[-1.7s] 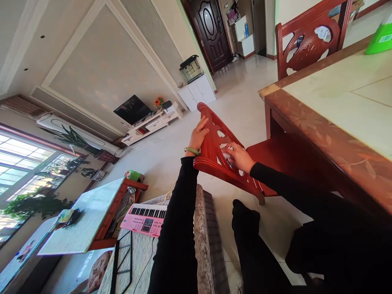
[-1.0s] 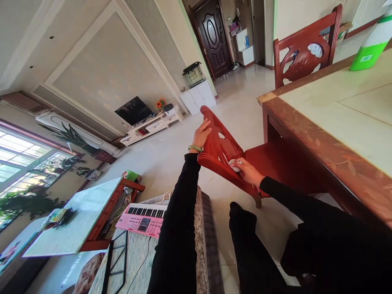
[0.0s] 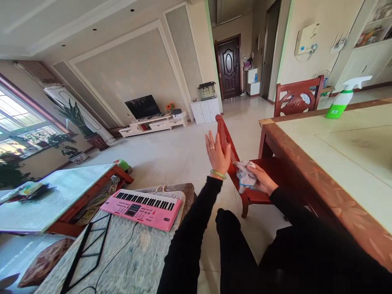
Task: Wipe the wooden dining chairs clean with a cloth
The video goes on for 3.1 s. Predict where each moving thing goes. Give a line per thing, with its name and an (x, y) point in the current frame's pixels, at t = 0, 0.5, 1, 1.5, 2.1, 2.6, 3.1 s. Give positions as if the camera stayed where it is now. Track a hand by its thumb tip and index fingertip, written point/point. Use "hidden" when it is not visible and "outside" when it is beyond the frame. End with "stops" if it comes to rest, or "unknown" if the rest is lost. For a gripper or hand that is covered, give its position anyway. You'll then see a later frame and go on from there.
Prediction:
light gray cleaning cloth: (246, 175) (207, 158) (213, 154) (217, 152) (217, 126) (215, 151) (219, 118)
left hand: (231, 145)/(222, 133) (204, 153)/(196, 146) unknown
right hand: (246, 165)/(241, 166) (214, 149)/(211, 138) (210, 142)/(203, 136) (209, 146)/(203, 142) unknown

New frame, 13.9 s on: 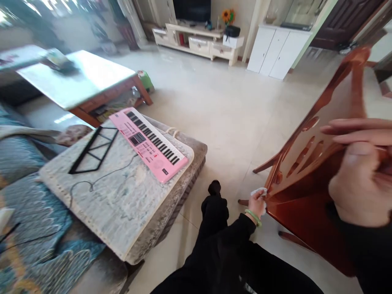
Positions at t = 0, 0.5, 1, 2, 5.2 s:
light gray cleaning cloth: (260, 194) (312, 182) outside (285, 232) (298, 246)
left hand: (269, 191)/(267, 190) (331, 173)/(317, 149) outside (291, 221)/(290, 218) outside/(331, 259)
right hand: (356, 139)/(328, 143) (356, 159)/(332, 136) outside (293, 230)/(287, 211) (327, 251)/(306, 237)

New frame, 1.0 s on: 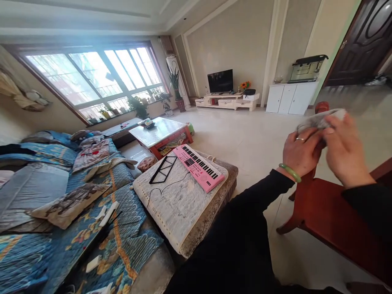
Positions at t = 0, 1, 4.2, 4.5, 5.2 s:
light gray cleaning cloth: (320, 123) (309, 212) (318, 218) (390, 250) outside
left hand: (323, 142)/(330, 132) (310, 202)/(312, 203) (345, 251)/(342, 220) (349, 241)/(357, 221) outside
right hand: (325, 133)/(326, 119) (309, 202)/(309, 199) (346, 222)/(330, 217) outside/(379, 231) outside

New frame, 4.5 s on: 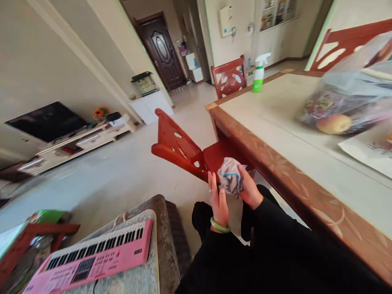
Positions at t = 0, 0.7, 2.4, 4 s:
light gray cleaning cloth: (231, 176) (255, 140) outside (276, 286)
left hand: (222, 189)/(216, 175) (249, 160)/(246, 147) outside outside
right hand: (234, 165)/(225, 169) (245, 144)/(246, 132) outside outside

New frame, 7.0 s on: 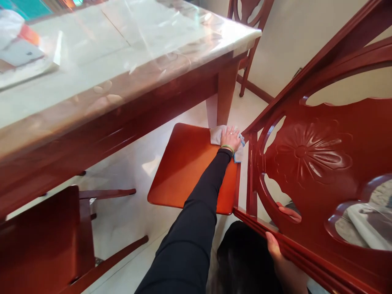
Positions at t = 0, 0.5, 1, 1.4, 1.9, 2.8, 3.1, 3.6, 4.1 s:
light gray cleaning cloth: (227, 140) (225, 170) (226, 152) (229, 152) (220, 185) (202, 195) (212, 177) (202, 141) (171, 178)
left hand: (239, 138)/(238, 130) (240, 194)/(243, 182) (242, 159)/(242, 150) (242, 166)/(243, 155) (229, 208)/(233, 196) (209, 216)/(212, 197) (216, 188)/(216, 173) (200, 143)/(201, 134) (167, 185)/(162, 173)

